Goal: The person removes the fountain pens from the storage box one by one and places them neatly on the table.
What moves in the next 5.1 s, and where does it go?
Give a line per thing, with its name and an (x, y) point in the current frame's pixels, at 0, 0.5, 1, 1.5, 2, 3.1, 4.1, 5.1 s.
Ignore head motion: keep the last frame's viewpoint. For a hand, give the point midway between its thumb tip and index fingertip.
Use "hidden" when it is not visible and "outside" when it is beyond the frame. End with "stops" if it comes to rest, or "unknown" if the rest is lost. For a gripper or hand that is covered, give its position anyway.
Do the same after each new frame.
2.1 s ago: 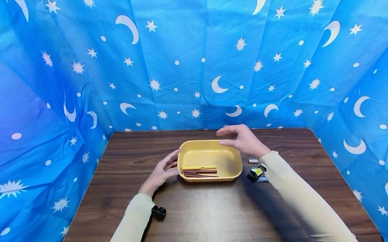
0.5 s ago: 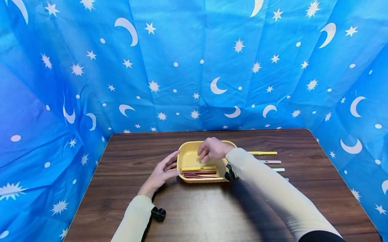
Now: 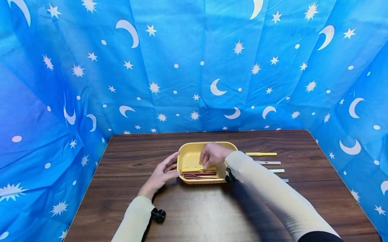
yellow fountain pen: (199, 169) (199, 169) (199, 169) (199, 168) (201, 165) (205, 160) (223, 153) (254, 162)
right hand: (194, 165) (195, 167) (196, 167) (196, 167) (198, 163) (202, 159) (221, 153) (251, 162)

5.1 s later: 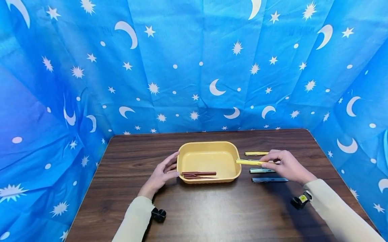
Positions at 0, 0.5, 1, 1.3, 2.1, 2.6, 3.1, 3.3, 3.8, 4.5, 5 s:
yellow fountain pen: (253, 163) (268, 173) (271, 187) (273, 194) (273, 193) (273, 192) (272, 190) (272, 190) (273, 191) (263, 193) (263, 193)
right hand: (251, 163) (263, 174) (267, 183) (267, 187) (267, 190) (267, 189) (267, 188) (267, 187) (267, 188) (264, 179) (258, 173)

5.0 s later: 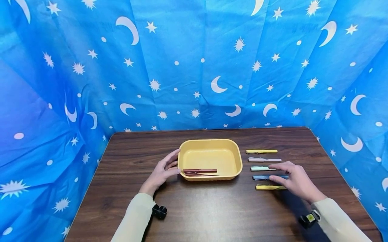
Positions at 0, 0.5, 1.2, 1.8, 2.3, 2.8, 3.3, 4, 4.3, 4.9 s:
right hand: (259, 170) (250, 159) (229, 149) (213, 145) (202, 144) (196, 146) (193, 154) (194, 166) (193, 169) (194, 171)

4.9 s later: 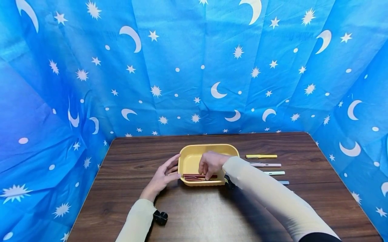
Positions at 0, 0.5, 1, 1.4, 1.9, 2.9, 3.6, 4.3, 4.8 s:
dark red fountain pen: (200, 176) (200, 175) (201, 172) (202, 169) (203, 164) (219, 159) (235, 157) (251, 165) (263, 176)
right hand: (195, 175) (195, 174) (197, 171) (198, 168) (199, 163) (215, 158) (231, 157) (246, 164) (258, 174)

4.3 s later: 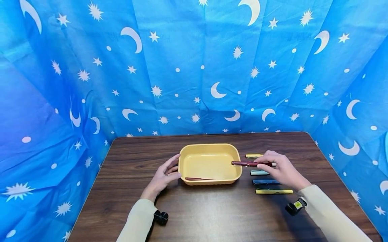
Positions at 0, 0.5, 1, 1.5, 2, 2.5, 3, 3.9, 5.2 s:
dark red fountain pen: (250, 164) (262, 174) (272, 184) (275, 195) (277, 199) (276, 200) (277, 199) (277, 197) (273, 198)
right hand: (246, 163) (257, 173) (269, 184) (272, 193) (271, 198) (271, 200) (271, 199) (272, 198) (271, 182)

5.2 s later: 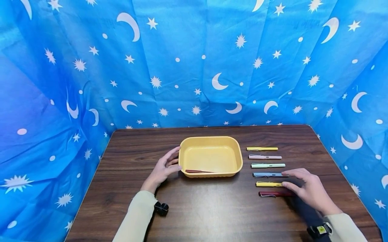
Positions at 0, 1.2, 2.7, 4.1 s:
right hand: (272, 176) (231, 144) (196, 156) (199, 170)

